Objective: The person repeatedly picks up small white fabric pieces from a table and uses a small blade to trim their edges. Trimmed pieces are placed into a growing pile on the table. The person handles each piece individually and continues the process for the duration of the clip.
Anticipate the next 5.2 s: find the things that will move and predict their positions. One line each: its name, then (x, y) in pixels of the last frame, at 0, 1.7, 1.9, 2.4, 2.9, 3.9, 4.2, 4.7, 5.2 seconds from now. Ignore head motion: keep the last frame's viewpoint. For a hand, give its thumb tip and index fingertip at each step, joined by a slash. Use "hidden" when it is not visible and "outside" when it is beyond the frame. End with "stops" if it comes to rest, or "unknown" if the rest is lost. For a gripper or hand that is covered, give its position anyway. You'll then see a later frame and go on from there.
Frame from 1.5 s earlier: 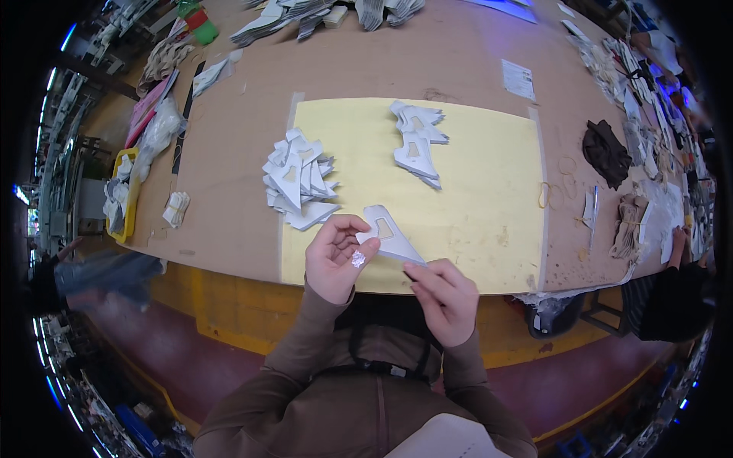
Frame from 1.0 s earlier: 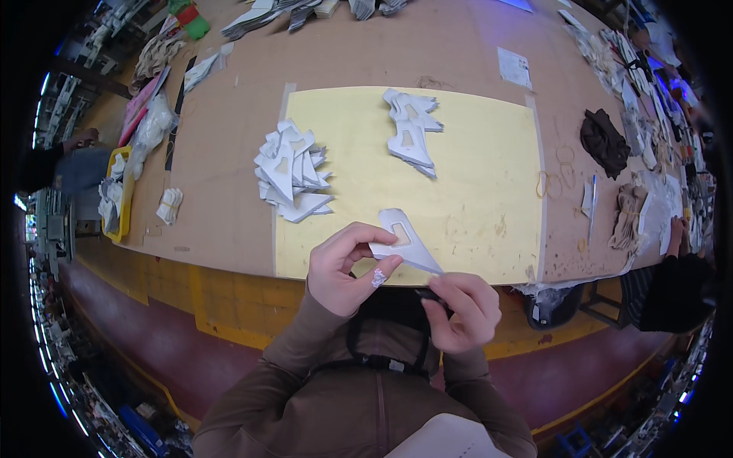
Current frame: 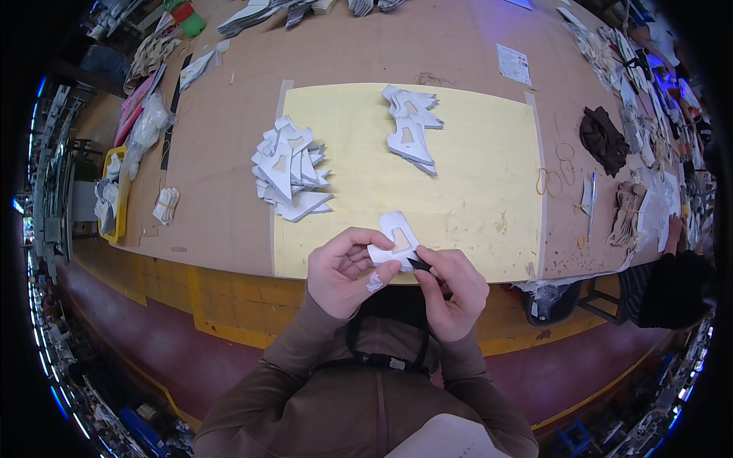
white fabric piece with cutout: (396, 243) (336, 196) (286, 177) (283, 171) stops
white fabric piece with cutout: (410, 142) (410, 142) (410, 142) (410, 141) (418, 239) (398, 224) (407, 223) (407, 130) (418, 201)
stack of white fabric pieces: (412, 124) (412, 124) (412, 124) (412, 124) (412, 124) (412, 124) (412, 124) (413, 124) (421, 170)
black thread snips: (423, 267) (455, 261) (463, 257) (452, 276) (441, 263) (415, 257) (468, 231) (478, 235) (484, 240)
left hand: (395, 267)/(385, 240) (332, 217)/(318, 192) (281, 186)/(271, 172) (398, 149)/(384, 134) (402, 231)/(404, 222) (389, 233)/(385, 214) (394, 219)/(387, 209) (403, 128)/(387, 122) (404, 202)/(388, 195)
right hand: (418, 271)/(421, 248) (442, 262)/(441, 247) (452, 259)/(454, 244) (437, 269)/(437, 254) (431, 261)/(434, 239) (410, 259)/(416, 224) (465, 240)/(467, 217) (471, 231)/(475, 212) (472, 235)/(479, 216)

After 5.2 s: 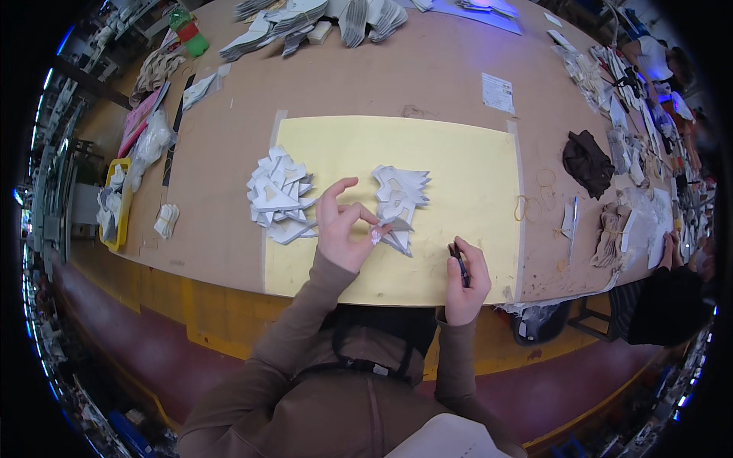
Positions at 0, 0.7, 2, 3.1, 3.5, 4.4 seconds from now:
white fabric piece with cutout: (395, 229) (370, 240) (376, 245) (378, 245) (378, 247) (299, 210)
black thread snips: (460, 264) (391, 263) (392, 267) (398, 259) (409, 254) (434, 242)
left hand: (384, 228)/(369, 222) (359, 258)/(346, 221) (365, 266)/(343, 246) (368, 264)/(347, 242) (370, 267)/(348, 242) (301, 218)/(289, 196)
right hand: (449, 260)/(455, 242) (387, 270)/(385, 248) (389, 273)/(388, 251) (386, 271)/(383, 249) (394, 274)/(387, 254) (421, 253)/(423, 230)

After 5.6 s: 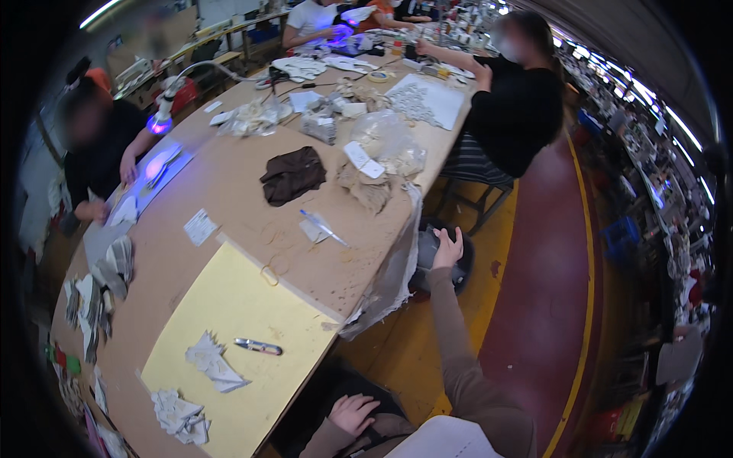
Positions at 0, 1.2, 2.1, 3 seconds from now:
left hand: (372, 418)/(373, 399) (384, 448)/(373, 446) (382, 442)/(379, 443) (314, 407)/(319, 385)
right hand: (435, 231)/(441, 228) (399, 419)/(390, 413) (407, 412)/(400, 414) (342, 394)/(348, 339)

